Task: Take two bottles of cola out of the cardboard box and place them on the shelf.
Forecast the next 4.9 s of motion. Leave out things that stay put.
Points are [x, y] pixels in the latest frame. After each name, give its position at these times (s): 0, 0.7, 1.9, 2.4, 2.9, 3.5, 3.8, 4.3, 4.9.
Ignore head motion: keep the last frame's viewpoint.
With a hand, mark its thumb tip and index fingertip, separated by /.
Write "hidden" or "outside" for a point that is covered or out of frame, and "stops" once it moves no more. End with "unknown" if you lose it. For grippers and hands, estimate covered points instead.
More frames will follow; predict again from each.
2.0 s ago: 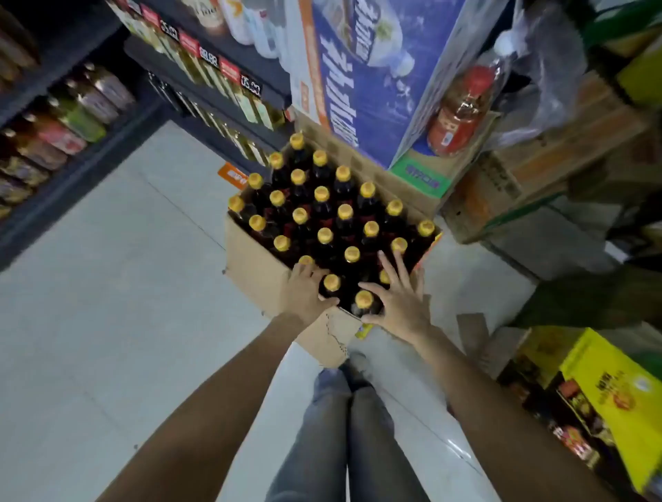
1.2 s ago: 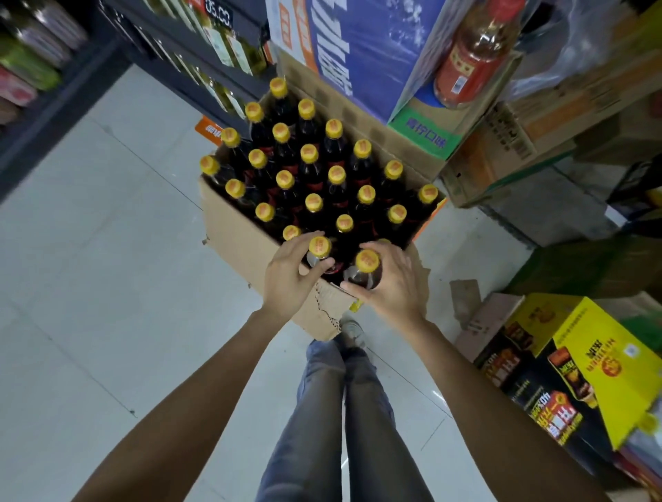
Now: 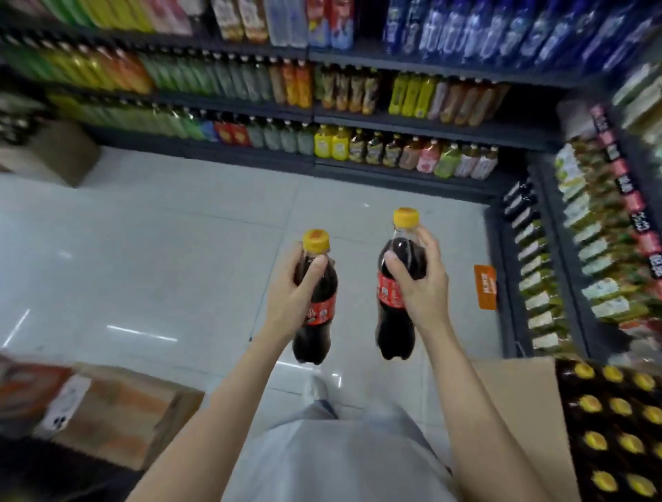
cola bottle with yellow cap: [316, 300] [120, 13] outside outside outside outside outside outside hidden
cola bottle with yellow cap: [398, 287] [180, 11] outside outside outside outside outside outside hidden
left hand: [324, 253]/[329, 254] outside/[122, 5] outside outside outside outside outside outside outside
right hand: [387, 254]/[407, 225] outside outside outside outside outside outside outside [219, 20]/[231, 21]

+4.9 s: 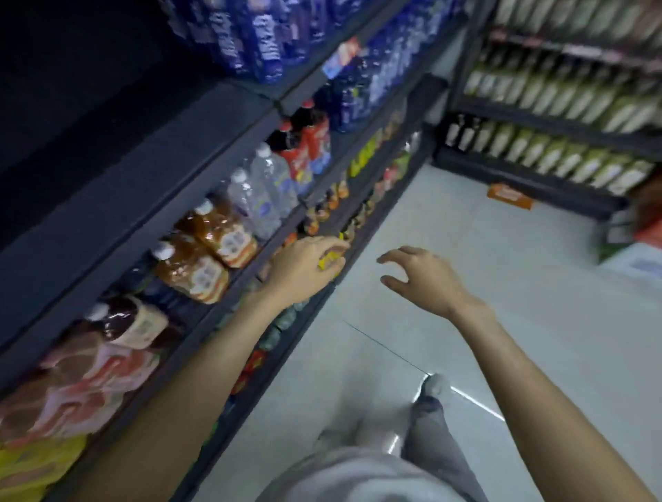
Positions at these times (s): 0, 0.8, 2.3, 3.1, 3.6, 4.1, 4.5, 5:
cola bottle with yellow cap: hidden hidden outside outside outside [571, 187] [89, 186] outside
cola bottle with yellow cap: hidden hidden outside outside outside [525, 143] [157, 88] outside
left hand: [342, 257]/[346, 247] outside/[661, 226] outside outside outside [445, 208]/[430, 204] [2, 167]/outside outside
right hand: [381, 274]/[378, 257] outside outside outside outside [438, 152]/[423, 154] [62, 53]/[31, 36] outside

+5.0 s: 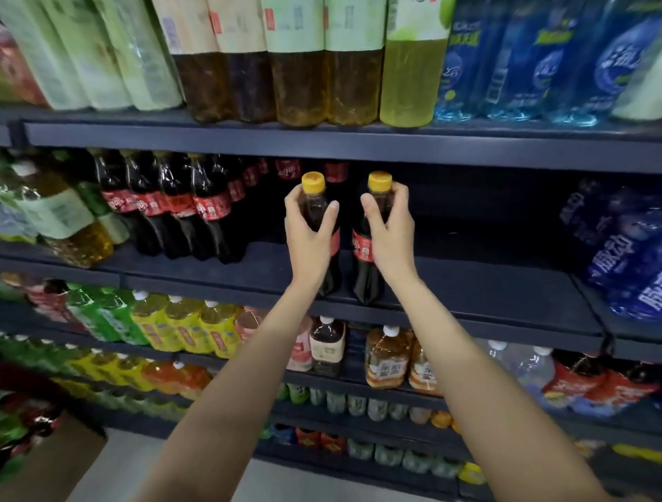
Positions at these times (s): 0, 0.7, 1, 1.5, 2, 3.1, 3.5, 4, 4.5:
cola bottle with yellow cap: [323, 236] [300, 219] [278, 197] [286, 189] stops
cola bottle with yellow cap: [370, 240] [354, 219] [330, 201] [329, 191] stops
left hand: [334, 202]/[310, 184] [325, 238]/[278, 187] [297, 215]/[256, 179] [297, 228]/[267, 194] [335, 265]/[332, 248] unknown
right hand: [364, 197]/[375, 188] [337, 246]/[374, 206] [319, 225]/[350, 197] [323, 217]/[347, 192] [358, 277]/[361, 258] unknown

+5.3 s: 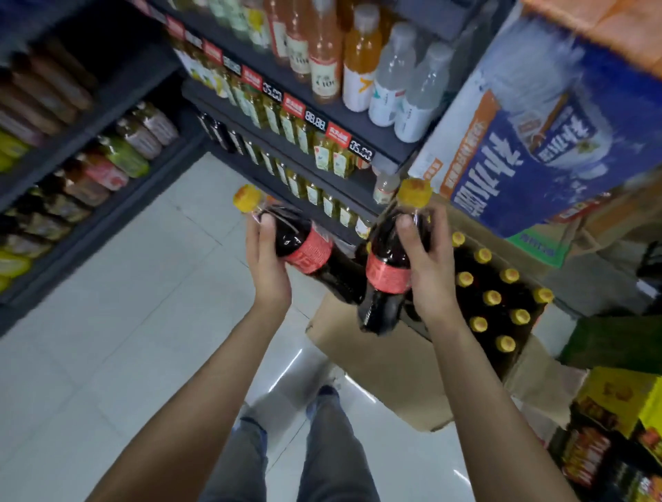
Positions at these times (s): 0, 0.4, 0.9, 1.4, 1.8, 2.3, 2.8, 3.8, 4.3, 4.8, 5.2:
cola bottle with yellow cap: [305, 246] outside hidden hidden hidden hidden hidden hidden hidden hidden hidden
cola bottle with yellow cap: [391, 264] outside outside hidden hidden hidden hidden outside outside stops
left hand: [283, 208]/[282, 207] outside unknown
right hand: [397, 218]/[398, 206] outside outside unknown

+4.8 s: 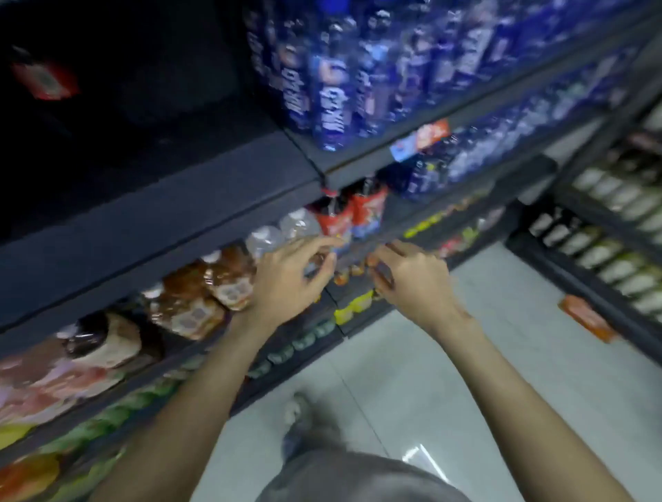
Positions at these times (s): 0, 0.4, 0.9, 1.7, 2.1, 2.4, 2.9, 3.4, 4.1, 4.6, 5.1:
cola bottle with yellow cap: hidden hidden outside outside outside outside outside outside outside outside [17, 204]
cola bottle with yellow cap: hidden hidden outside outside outside outside outside outside [298, 307] [92, 172] [124, 156]
left hand: [330, 249]/[338, 242] [532, 361]/[538, 357] outside outside outside outside outside outside [61, 449]/[14, 444] outside [97, 199]/outside
right hand: [374, 270]/[376, 263] [639, 428]/[640, 409] outside outside outside outside outside outside [266, 277]/[260, 244] [26, 120]/[34, 96] [116, 189]/[97, 73]

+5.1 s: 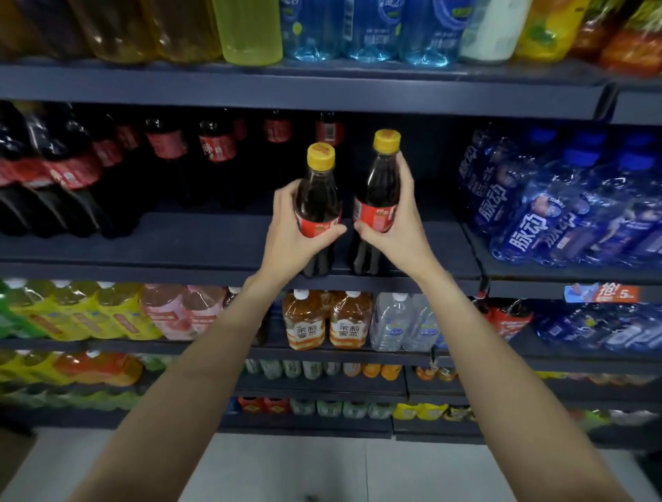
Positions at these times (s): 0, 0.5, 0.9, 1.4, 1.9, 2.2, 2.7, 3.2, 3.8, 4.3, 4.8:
cola bottle with yellow cap: [319, 212] [328, 187] [347, 167] [372, 138] [369, 136] [370, 136] [387, 137] hidden hidden hidden hidden
cola bottle with yellow cap: [376, 207] [399, 174] [398, 144] [410, 138] [411, 137] [411, 138] [427, 139] hidden hidden hidden hidden
left hand: [345, 226]/[307, 179] [351, 194]/[307, 167] [362, 188]/[326, 153] [386, 145]/[348, 128] [374, 176]/[357, 131] [373, 172]/[358, 131] [395, 201]/[399, 196] [492, 477]/[502, 470] outside unknown
right hand: [354, 223]/[394, 155] [380, 194]/[414, 171] [381, 161]/[407, 143] [395, 162]/[435, 125] [402, 163]/[429, 128] [406, 166]/[428, 128] [428, 213]/[425, 196] outside unknown

